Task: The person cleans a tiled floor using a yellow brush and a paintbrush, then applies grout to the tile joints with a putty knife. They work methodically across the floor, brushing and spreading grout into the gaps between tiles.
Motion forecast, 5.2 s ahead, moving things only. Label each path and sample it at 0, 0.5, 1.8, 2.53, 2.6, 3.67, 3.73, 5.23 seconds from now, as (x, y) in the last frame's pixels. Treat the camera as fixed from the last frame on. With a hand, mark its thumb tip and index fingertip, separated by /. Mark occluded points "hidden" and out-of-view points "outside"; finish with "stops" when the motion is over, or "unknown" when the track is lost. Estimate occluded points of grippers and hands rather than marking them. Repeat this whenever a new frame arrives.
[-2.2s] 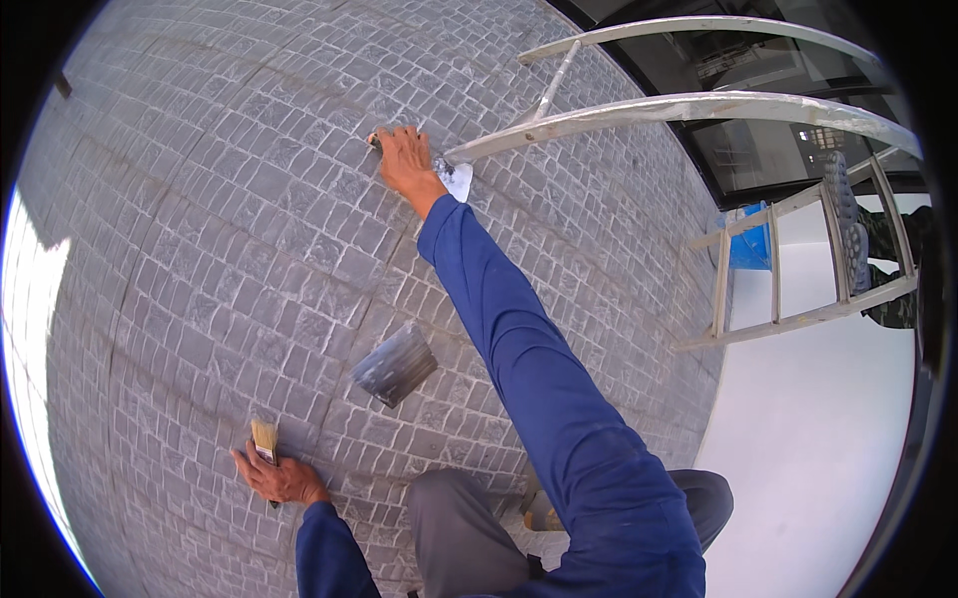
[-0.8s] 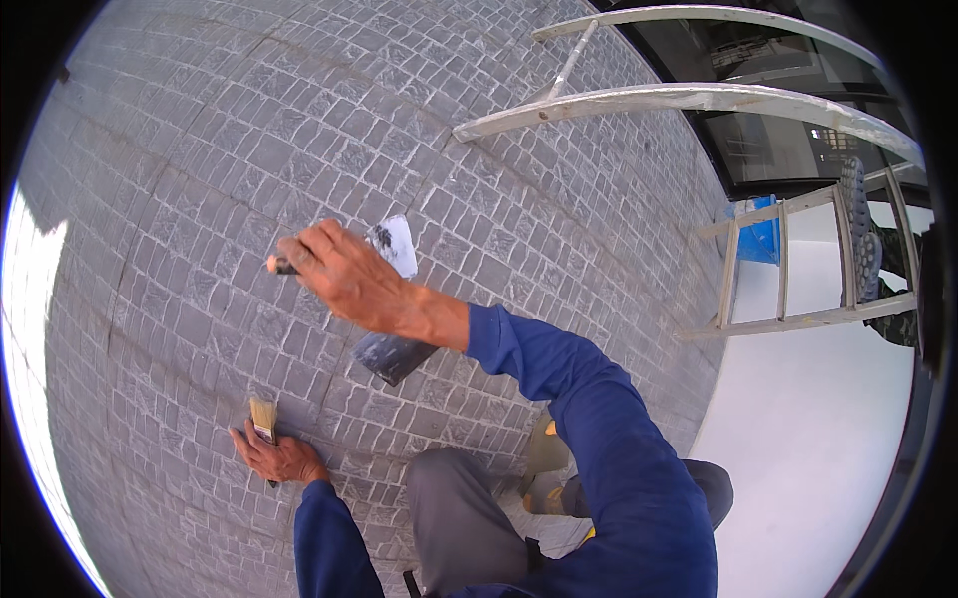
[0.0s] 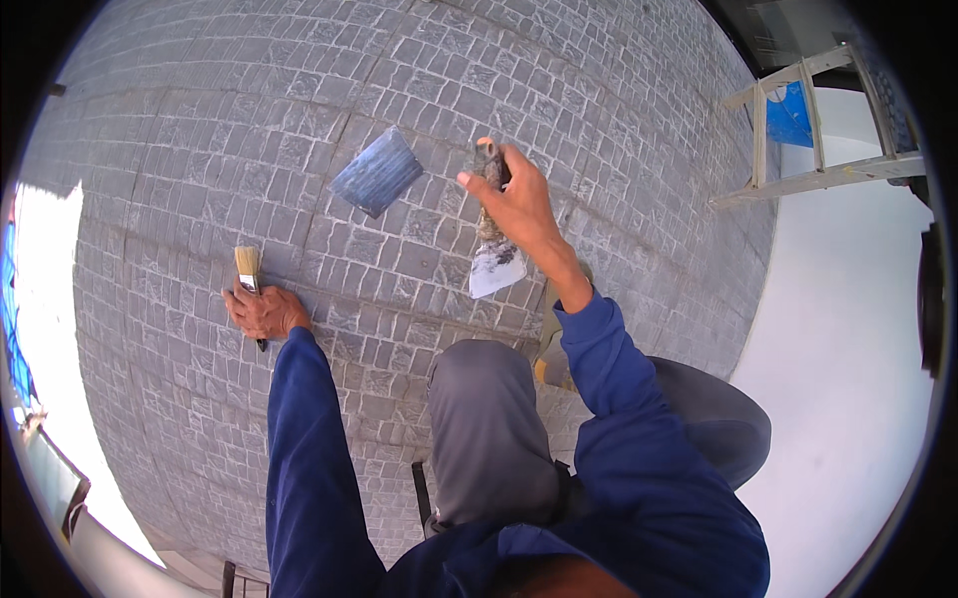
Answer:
paintbrush with yellow and black handle: (251, 295) (247, 291) (240, 280) (220, 271) (215, 269) (336, 511) (348, 520) (508, 547)
putty knife with worn handle: (493, 224) (545, 250) (754, 303) (703, 431) (709, 442) (652, 388) (651, 385) (628, 463)
left hand: (251, 293)/(235, 280) (251, 288)/(233, 275) (249, 278)/(226, 273) (235, 271)/(214, 274) (232, 269)/(212, 274) (335, 488)/(330, 489) (346, 501)/(340, 499) (517, 536)/(515, 535)
right hand: (466, 185)/(477, 160) (576, 210)/(567, 221) (797, 267)/(795, 275) (656, 434)/(664, 429) (665, 449)/(674, 446) (630, 384)/(630, 372) (630, 383)/(630, 372) (616, 467)/(619, 462)

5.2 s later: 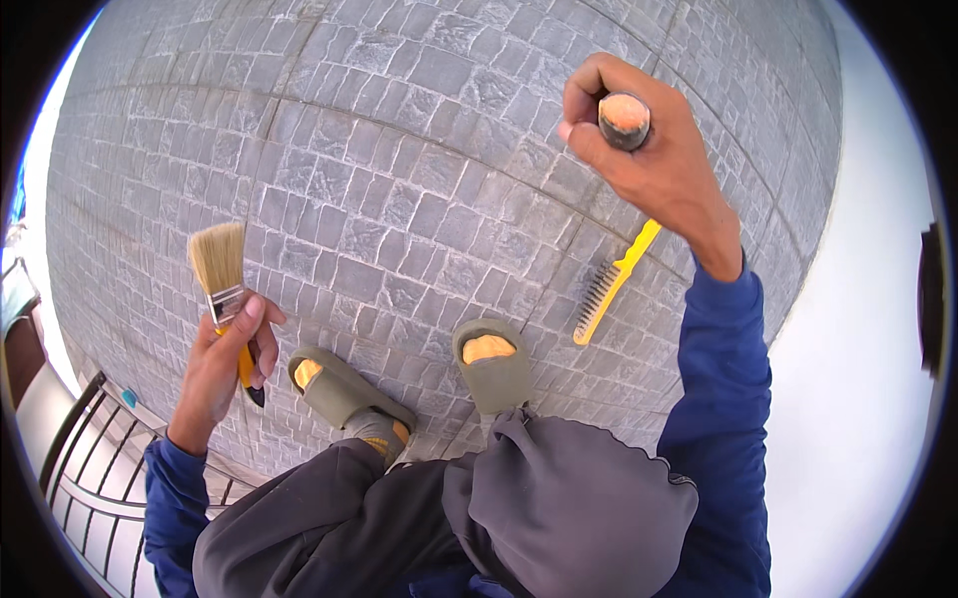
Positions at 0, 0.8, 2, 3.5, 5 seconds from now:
paintbrush with yellow and black handle: (232, 317) (338, 292) (289, 249) (261, 199) (260, 156)
putty knife with worn handle: (624, 127) (498, 367) (496, 297) (497, 284) (514, 312)
left hand: (258, 293)/(284, 318) (372, 271)/(368, 290) (321, 239)/(318, 247) (291, 180)/(293, 189) (299, 140)/(293, 150)
right hand: (585, 135)/(594, 118) (507, 450)/(492, 372) (507, 334)/(501, 288) (496, 319)/(498, 276) (512, 348)/(527, 299)

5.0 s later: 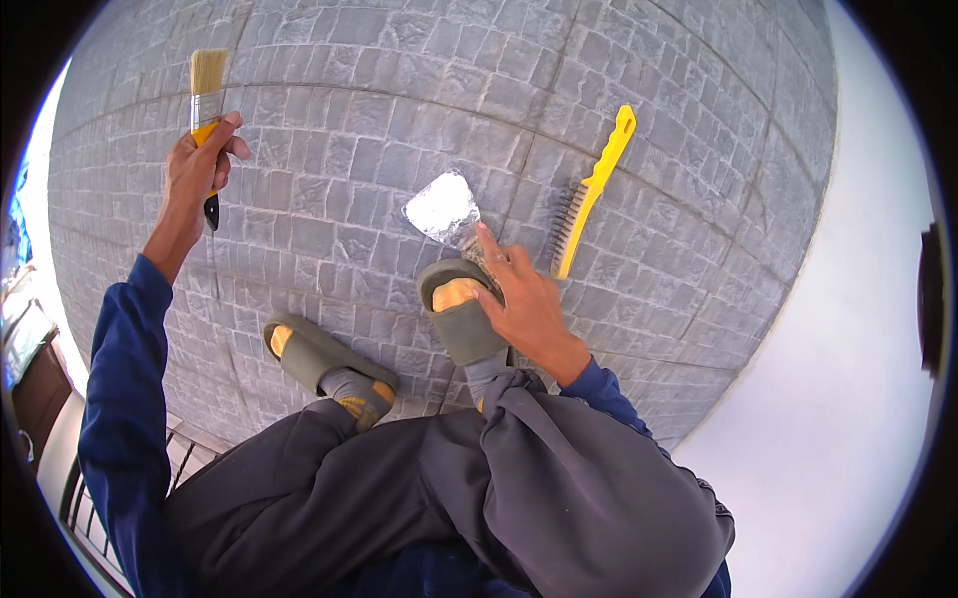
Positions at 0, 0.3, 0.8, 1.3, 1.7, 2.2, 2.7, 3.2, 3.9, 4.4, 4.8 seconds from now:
paintbrush with yellow and black handle: (205, 138) (202, 138) (193, 140) (161, 157) (172, 144) (175, 135) (170, 135) (161, 138) (149, 154) (290, 166) (425, 186)
putty knife with worn handle: (472, 247) (458, 240) (449, 221) (457, 252) (455, 244) (455, 241) (453, 238) (454, 235) (454, 255) (683, 258) (677, 322)
left hand: (234, 116)/(236, 127) (229, 117)/(231, 128) (220, 119)/(221, 133) (185, 130)/(191, 142) (195, 121)/(199, 137) (202, 114)/(203, 126) (197, 111)/(198, 129) (184, 113)/(188, 123) (177, 132)/(180, 140) (297, 173)/(295, 149) (402, 206)/(429, 169)
right hand: (477, 289)/(482, 229) (470, 283)/(467, 237) (459, 255)/(456, 210) (464, 278)/(465, 236) (469, 279)/(470, 235) (463, 274)/(464, 234) (464, 279)/(462, 237) (465, 271)/(467, 229) (456, 268)/(457, 231) (657, 282)/(671, 270) (653, 332)/(672, 331)

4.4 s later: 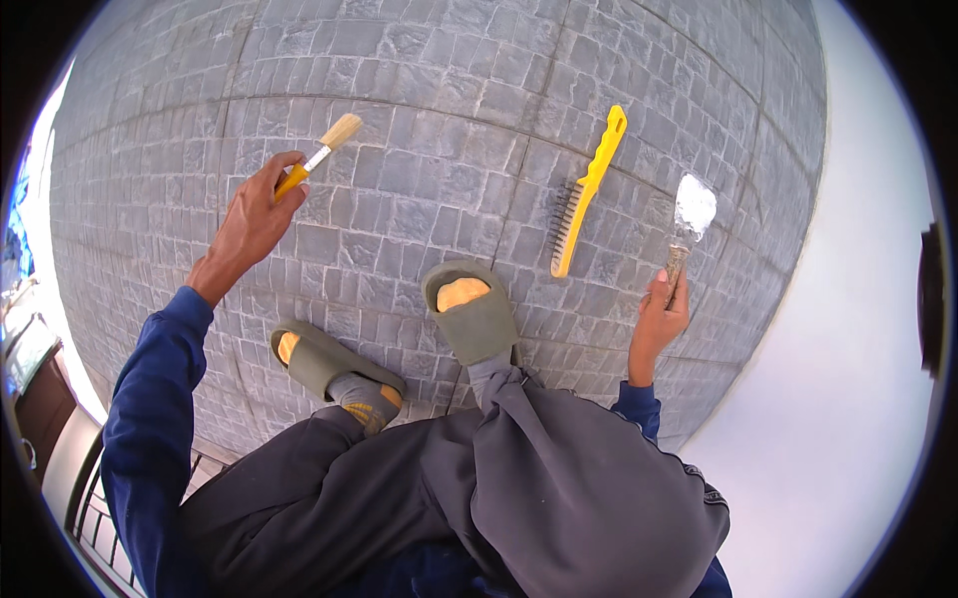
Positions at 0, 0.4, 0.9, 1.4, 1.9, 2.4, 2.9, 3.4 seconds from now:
paintbrush with yellow and black handle: (295, 175) (426, 191) (213, 142) (420, 176) (262, 147) (287, 109) (177, 175) (189, 163)
putty knife with worn handle: (680, 251) (678, 318) stops
yellow wire brush: (588, 188) (588, 188) (588, 188) (588, 188) (588, 188) (615, 231) (572, 271) (601, 241)
left hand: (302, 181)/(299, 158) (405, 211)/(429, 174) (201, 162)/(212, 139) (376, 195)/(413, 160) (247, 170)/(255, 142) (279, 125)/(279, 115) (163, 199)/(163, 182) (177, 186)/(176, 168)
right hand: (656, 277)/(670, 265) (655, 329)/(674, 328) (663, 269)/(688, 238) (641, 166)/(603, 136) (617, 165)/(592, 144) (650, 242)/(652, 230) (587, 318)/(587, 318) (604, 292)/(594, 294)

